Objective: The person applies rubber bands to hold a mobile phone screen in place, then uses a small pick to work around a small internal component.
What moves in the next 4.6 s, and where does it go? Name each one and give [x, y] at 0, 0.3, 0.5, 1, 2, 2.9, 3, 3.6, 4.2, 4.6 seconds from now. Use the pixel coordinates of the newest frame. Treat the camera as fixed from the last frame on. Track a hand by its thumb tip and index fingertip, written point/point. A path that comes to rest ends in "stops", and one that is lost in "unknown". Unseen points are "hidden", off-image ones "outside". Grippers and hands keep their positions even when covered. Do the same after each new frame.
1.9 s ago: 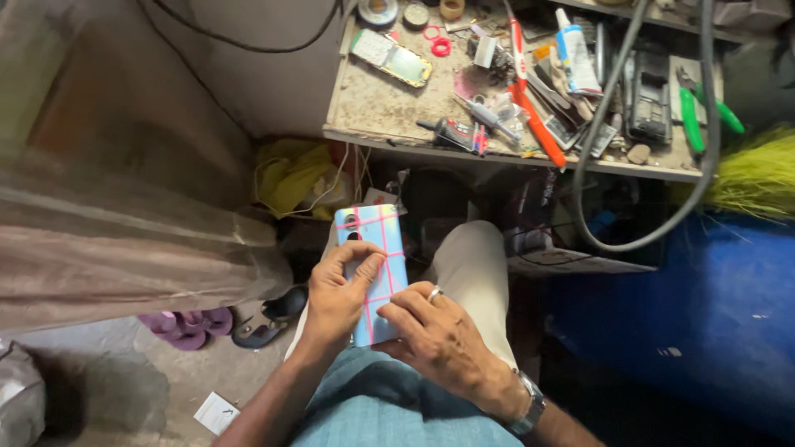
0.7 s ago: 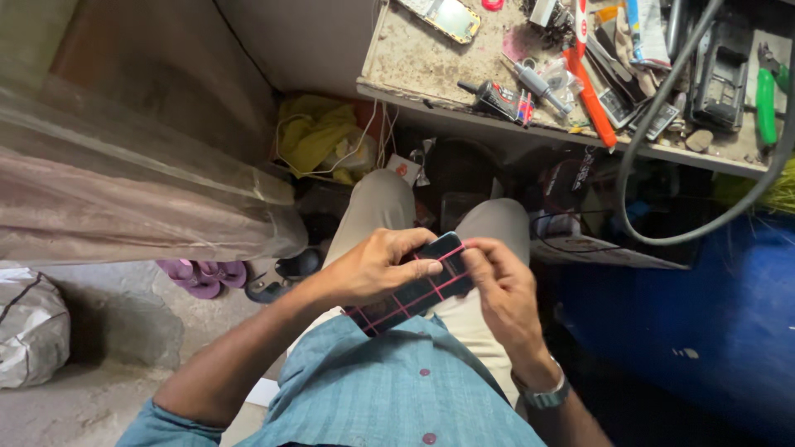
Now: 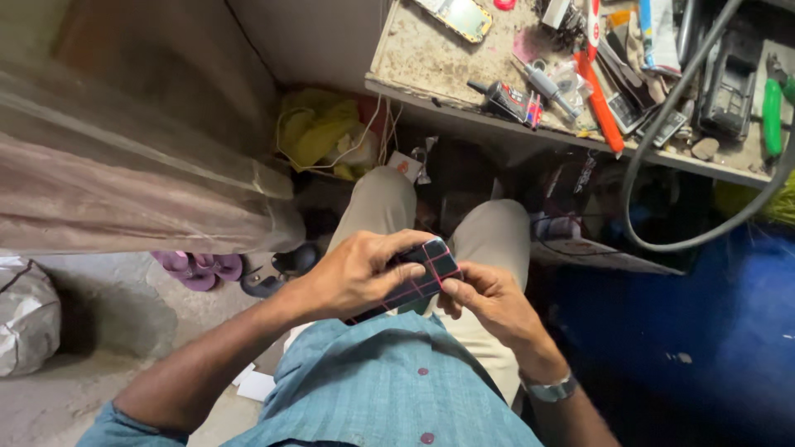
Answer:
light blue smartphone wrapped in pink bands: [405, 282] [389, 285] [390, 281] [405, 255] [374, 242] [369, 276] [373, 278] [369, 247] [373, 248] [384, 248]
pink rubber band: [450, 274] [447, 277] [446, 268] [475, 229] [449, 222] [421, 242] [422, 243] [388, 302] stops
left hand: [421, 271]/[436, 243] [427, 290]/[436, 282] [431, 276]/[441, 277] [413, 274]/[439, 251] [397, 259]/[424, 227] [421, 271]/[405, 270] [421, 282]/[421, 269] [325, 200]/[354, 189] [330, 194]/[367, 186] [324, 189]/[385, 187]
right hand: [450, 283]/[434, 280] [447, 282]/[430, 276] [448, 285]/[438, 277] [527, 205]/[498, 206] [473, 238]/[437, 209] [427, 257]/[428, 223] [430, 252]/[422, 237] [397, 307]/[405, 245] [402, 293]/[405, 239] [409, 288]/[413, 237]

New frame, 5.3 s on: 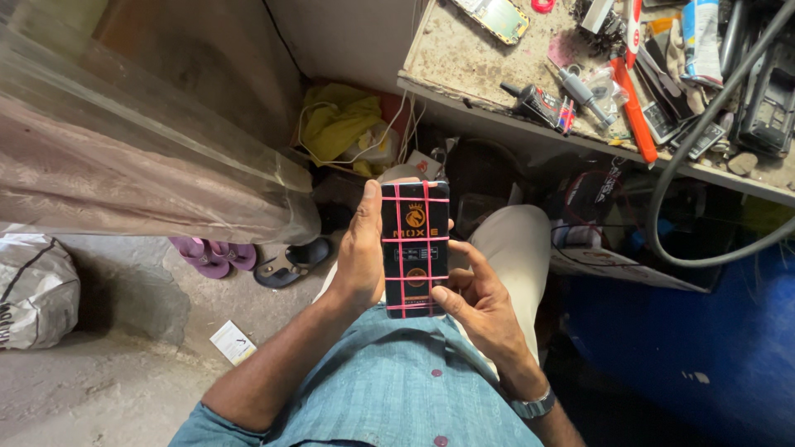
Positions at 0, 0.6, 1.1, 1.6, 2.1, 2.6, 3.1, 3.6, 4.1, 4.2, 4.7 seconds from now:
light blue smartphone wrapped in pink bands: [415, 248] [415, 249] [416, 250] [416, 249] [416, 249] [417, 249] [417, 249] [417, 231] stops
left hand: [366, 187]/[426, 191] [368, 188]/[427, 193] [369, 186]/[427, 193] [369, 185]/[429, 193] [372, 185]/[423, 188] [376, 186]/[424, 185] [375, 183]/[424, 184] [379, 167]/[424, 166] [383, 163]/[409, 176] stops
right hand: [438, 294]/[444, 242] [439, 295]/[445, 245] [438, 294]/[444, 243] [438, 294]/[444, 244] [437, 296]/[441, 246] [436, 295]/[444, 242] [438, 296]/[448, 243] [447, 285]/[435, 265] [453, 288]/[437, 268] [453, 287]/[437, 268] [464, 286]/[441, 266]

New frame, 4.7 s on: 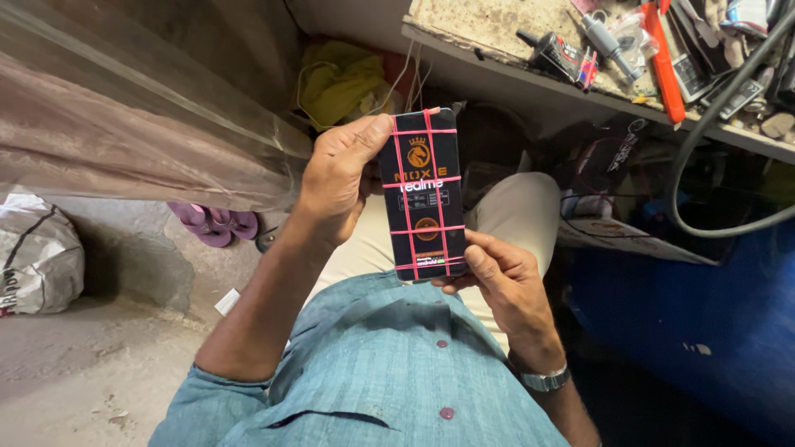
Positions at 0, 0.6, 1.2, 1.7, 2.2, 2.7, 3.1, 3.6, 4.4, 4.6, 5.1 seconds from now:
light blue smartphone wrapped in pink bands: [424, 194] [423, 194] [430, 203] [448, 213] [459, 226] [470, 238] [468, 244] [464, 243] [437, 241] [434, 240] [437, 233]
left hand: [383, 118]/[412, 132] [380, 121]/[413, 127] [403, 148]/[429, 142] [433, 176]/[455, 165] [442, 210]/[463, 166] [422, 204]/[420, 173] [415, 221]/[411, 188] [409, 222]/[406, 190] [365, 213]/[394, 136] [399, 207]/[412, 185] [382, 222]/[395, 206]
right hand: [472, 250]/[448, 230] [476, 250]/[448, 233] [457, 256]/[444, 239] [460, 248]/[444, 230] [470, 250]/[447, 231] [490, 247]/[444, 251] [497, 233]/[447, 253] [494, 231]/[437, 253] [484, 246]/[456, 225] [470, 256]/[458, 225] [469, 265]/[468, 234]

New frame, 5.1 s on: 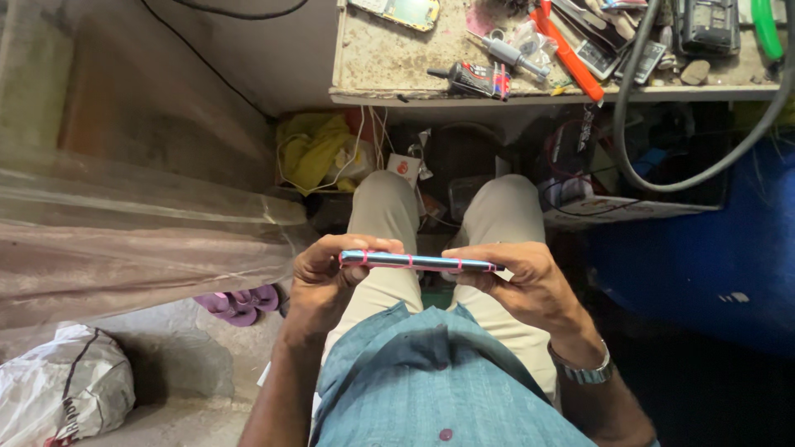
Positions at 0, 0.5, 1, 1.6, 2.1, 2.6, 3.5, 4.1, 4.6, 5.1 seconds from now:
light blue smartphone wrapped in pink bands: [420, 262] [413, 262] [426, 275] [432, 268] [688, 103] outside [703, 69] stops
left hand: [364, 270]/[373, 251] [363, 239]/[367, 207] [412, 258]/[422, 248] [428, 273]/[431, 251] [388, 259]/[390, 250] [376, 249]/[377, 241] [399, 198]/[393, 166] [422, 190]/[408, 179] [434, 192]/[420, 173] [438, 208]/[422, 167]
right hand: [459, 282]/[448, 255] [469, 282]/[442, 277] [462, 307]/[440, 290] [473, 297]/[455, 280] [786, 132]/[744, 112] outside [600, 240]/[619, 225] [529, 258]/[585, 241] [525, 246]/[582, 237] [564, 269]/[614, 266]

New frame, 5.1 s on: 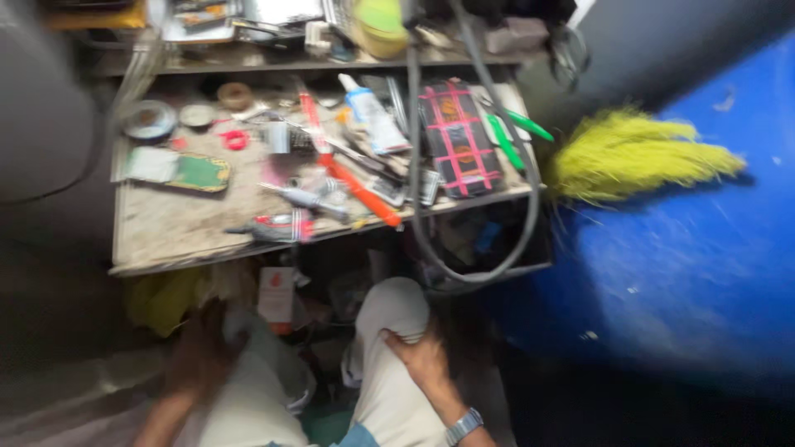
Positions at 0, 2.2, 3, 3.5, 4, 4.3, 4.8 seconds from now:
black and red glue tube: [277, 227] [277, 227] [229, 233] [225, 205] [241, 188] [231, 172] [184, 183]
left hand: [245, 333]/[215, 298] outside [148, 277]/[143, 246] [137, 236]/[147, 203] [204, 226]/[205, 191] [190, 190]/[195, 174] [222, 241]/[225, 233]

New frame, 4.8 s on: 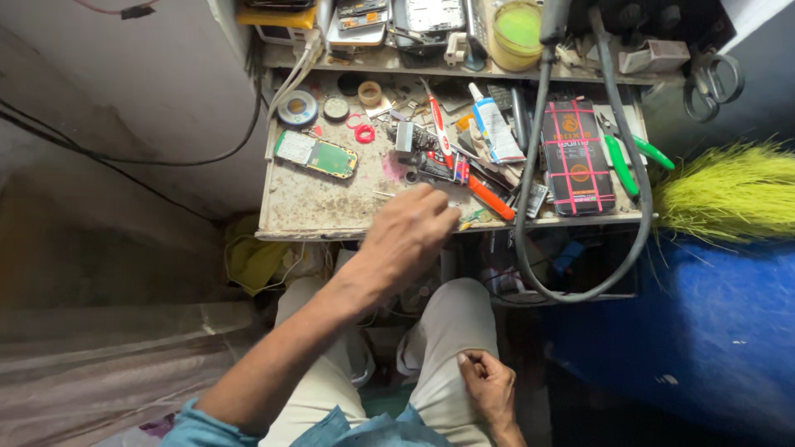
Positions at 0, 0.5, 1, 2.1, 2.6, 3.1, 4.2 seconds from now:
silver precision screwdriver: hidden hidden [448, 195] [444, 215] stops
small clear plastic bag: hidden hidden hidden [330, 13] hidden hidden [352, 87]
left hand: [442, 226]/[445, 219] [448, 218]/[447, 210] [418, 203]/[425, 192] [352, 63]/[354, 57] [367, 30]/[371, 24] [345, 30]/[347, 26] [347, 113]/[343, 123]

